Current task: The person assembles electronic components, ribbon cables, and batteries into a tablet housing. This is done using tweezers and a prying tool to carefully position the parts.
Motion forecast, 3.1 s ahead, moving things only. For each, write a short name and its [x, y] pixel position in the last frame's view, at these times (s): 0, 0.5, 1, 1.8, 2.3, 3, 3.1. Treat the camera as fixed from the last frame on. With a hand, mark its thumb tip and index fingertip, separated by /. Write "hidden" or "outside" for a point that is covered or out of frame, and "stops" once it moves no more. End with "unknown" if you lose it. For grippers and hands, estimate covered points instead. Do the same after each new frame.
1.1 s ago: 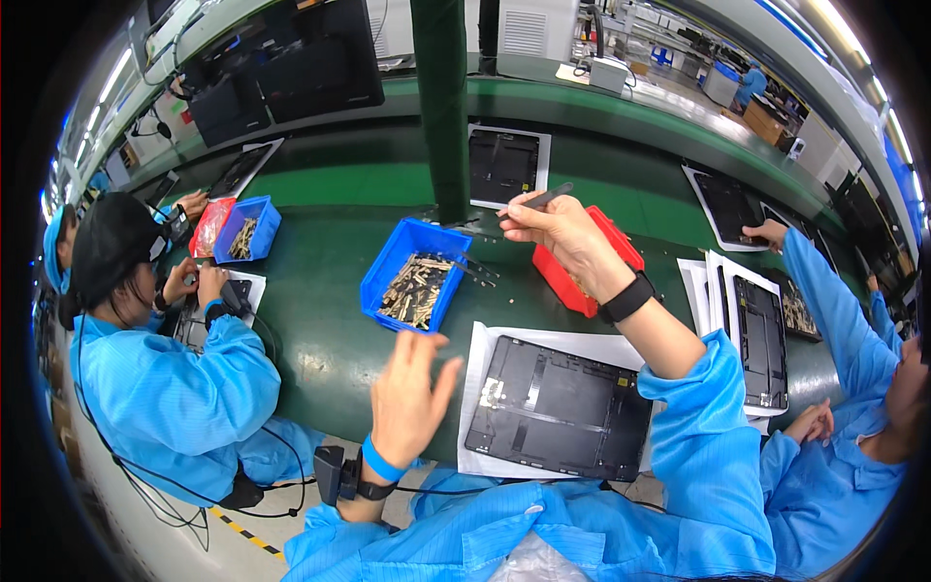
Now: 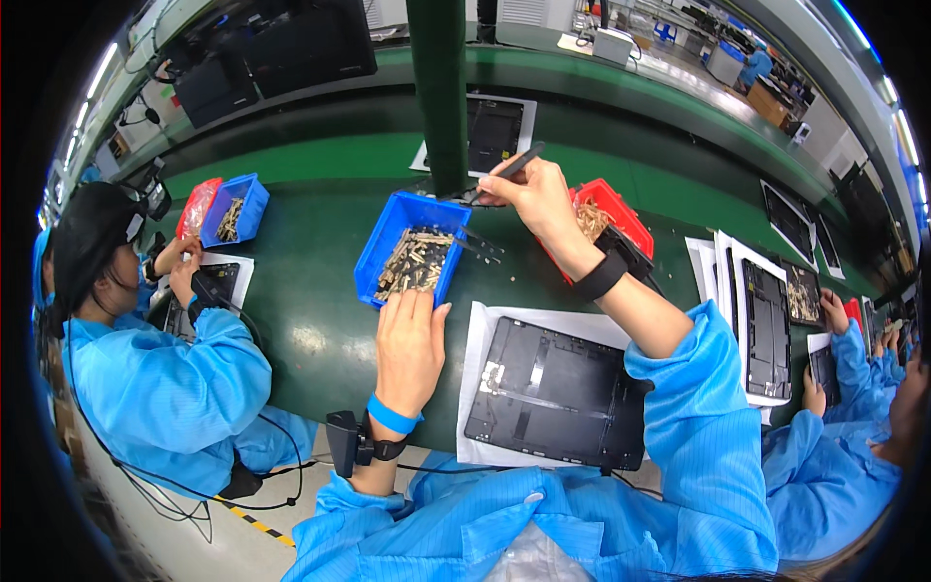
black tweezers: [508, 172] [473, 164] [506, 139] [571, 321] [570, 320] [593, 326] [593, 326]
left hand: [443, 307]/[434, 299] [445, 305]/[435, 305] [442, 304]/[433, 300] [509, 358]/[511, 332] [509, 356]/[520, 332] [500, 353]/[530, 331] [500, 353]/[531, 331]
right hand: [482, 178]/[486, 180] [460, 183]/[475, 170] [475, 162]/[483, 170] [550, 325]/[552, 319] [547, 325]/[550, 319] [567, 334]/[569, 321] [567, 334]/[570, 322]

